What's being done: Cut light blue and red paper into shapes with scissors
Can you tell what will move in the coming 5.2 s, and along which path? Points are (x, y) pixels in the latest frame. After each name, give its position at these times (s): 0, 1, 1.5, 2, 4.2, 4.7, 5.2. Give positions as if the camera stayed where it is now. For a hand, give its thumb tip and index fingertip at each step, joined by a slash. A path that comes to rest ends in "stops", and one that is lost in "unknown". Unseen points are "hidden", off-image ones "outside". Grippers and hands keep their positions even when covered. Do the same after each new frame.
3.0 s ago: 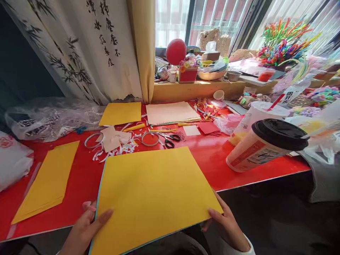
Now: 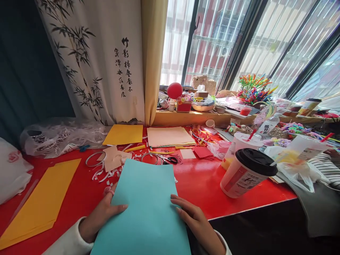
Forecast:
stack of light blue and yellow paper: (146, 211) (165, 134) (168, 142) (167, 141) (161, 140) stops
single light blue paper sheet: hidden hidden hidden hidden (164, 134) (168, 131) (173, 170)
pink pen: (109, 190) (129, 127) (147, 137) (145, 139) (152, 141) (152, 133) (138, 221)
left hand: (130, 199)/(125, 183) (151, 131)/(144, 120) (156, 144)/(154, 142) (155, 140)/(153, 139) (157, 145)/(155, 146) (156, 135)/(154, 135) (144, 204)/(152, 194)
right hand: (177, 209)/(170, 200) (185, 136)/(185, 131) unknown

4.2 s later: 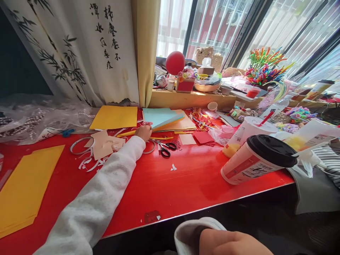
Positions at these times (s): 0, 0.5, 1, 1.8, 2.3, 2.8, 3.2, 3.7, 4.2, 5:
single light blue paper sheet: (161, 117) (166, 113) (172, 159) (161, 164) (154, 161) (152, 159) stops
pink pen: (147, 125) (147, 115) (129, 224) (115, 154) (117, 142) (114, 141) (111, 141) (109, 143) stops
left hand: (153, 129)/(151, 131) (151, 118)/(150, 118) (136, 203)/(147, 190) (132, 163)/(133, 161) (131, 148)/(129, 148) unknown
right hand: outside (170, 153)/(166, 154) (192, 130)/(179, 134) (177, 140)/(173, 139) (179, 137)/(171, 141) (173, 145)/(170, 143) (175, 142)/(172, 143) stops

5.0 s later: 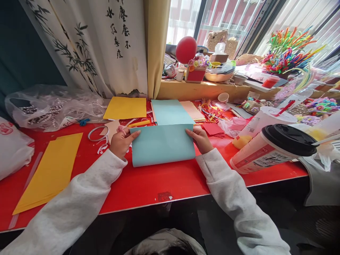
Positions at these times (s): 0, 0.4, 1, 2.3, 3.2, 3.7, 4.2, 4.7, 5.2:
single light blue paper sheet: (163, 145) (163, 146) (165, 171) (157, 175) (154, 174) (138, 176) stops
pink pen: (123, 130) (123, 130) (126, 148) (128, 150) (120, 148) (106, 148) stops
left hand: (141, 131)/(140, 130) (141, 132)/(140, 130) (145, 153)/(140, 156) (144, 157)/(139, 160) (136, 153)/(132, 155) (126, 156)/(123, 157) stops
right hand: (187, 131)/(183, 133) (187, 130)/(184, 133) (188, 150)/(186, 150) (174, 187)/(171, 167) (188, 173)/(181, 156) (185, 166)/(180, 156) (186, 158)/(182, 156) (187, 159)/(183, 155) (188, 159)/(184, 157)

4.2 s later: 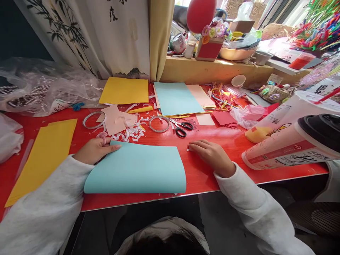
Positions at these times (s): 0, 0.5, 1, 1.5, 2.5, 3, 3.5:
small white paper scrap: (188, 149) (188, 149) (189, 147) (188, 148) (188, 148) (189, 146) (191, 135)
right hand: (193, 150)/(188, 148) (195, 151)/(190, 146) (195, 152)/(190, 149) (195, 152)/(191, 150) (197, 152)/(188, 149) (195, 148)/(190, 146) (197, 136)/(193, 135)

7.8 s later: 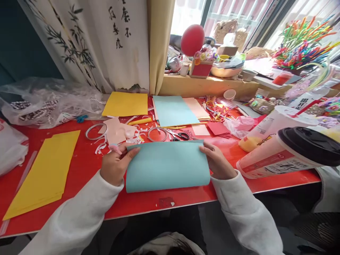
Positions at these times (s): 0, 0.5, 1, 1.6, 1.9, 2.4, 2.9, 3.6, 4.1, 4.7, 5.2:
single light blue paper sheet: (167, 166) (167, 165) (169, 167) (169, 168) (171, 169) (171, 170) (171, 170) (170, 169) (169, 169) (170, 169) (171, 172)
pink pen: (115, 149) (116, 149) (116, 150) (115, 150) (116, 150) (117, 150) (116, 151) (116, 151) (116, 151) (116, 151) (123, 148)
left hand: (139, 149)/(137, 149) (140, 149)/(137, 150) (140, 149)/(138, 150) (140, 150)/(138, 150) (141, 151)/(139, 151) (141, 152)/(139, 150) (141, 153)/(140, 151) (142, 152)/(140, 150) (142, 152)/(139, 152) (142, 152)/(140, 150) (146, 153)/(143, 152)
right hand: (199, 146)/(193, 138) (199, 148)/(196, 149) (202, 146)/(205, 157) (205, 147)/(207, 158) (206, 147)/(202, 147) (206, 147)/(203, 150) (206, 147)/(202, 148) (206, 147)/(202, 148) (203, 148)/(204, 152) (205, 148)/(205, 152) (206, 146)/(201, 144)

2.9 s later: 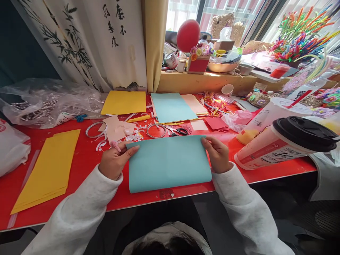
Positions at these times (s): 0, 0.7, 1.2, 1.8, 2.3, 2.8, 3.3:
pink pen: (115, 146) (116, 146) (116, 146) (116, 146) (122, 144) (129, 146) (130, 147)
left hand: (140, 147)/(139, 146) (141, 146)/(139, 145) (141, 147)/(139, 147) (141, 146)/(139, 145) (145, 147)/(142, 147) (148, 149)/(144, 151) (148, 150)/(143, 153)
right hand: (203, 140)/(199, 141) (203, 140)/(200, 142) (200, 141)/(201, 145) (202, 141)/(202, 145) (203, 140)/(199, 138) (172, 186)/(173, 163) (172, 185)/(171, 168)

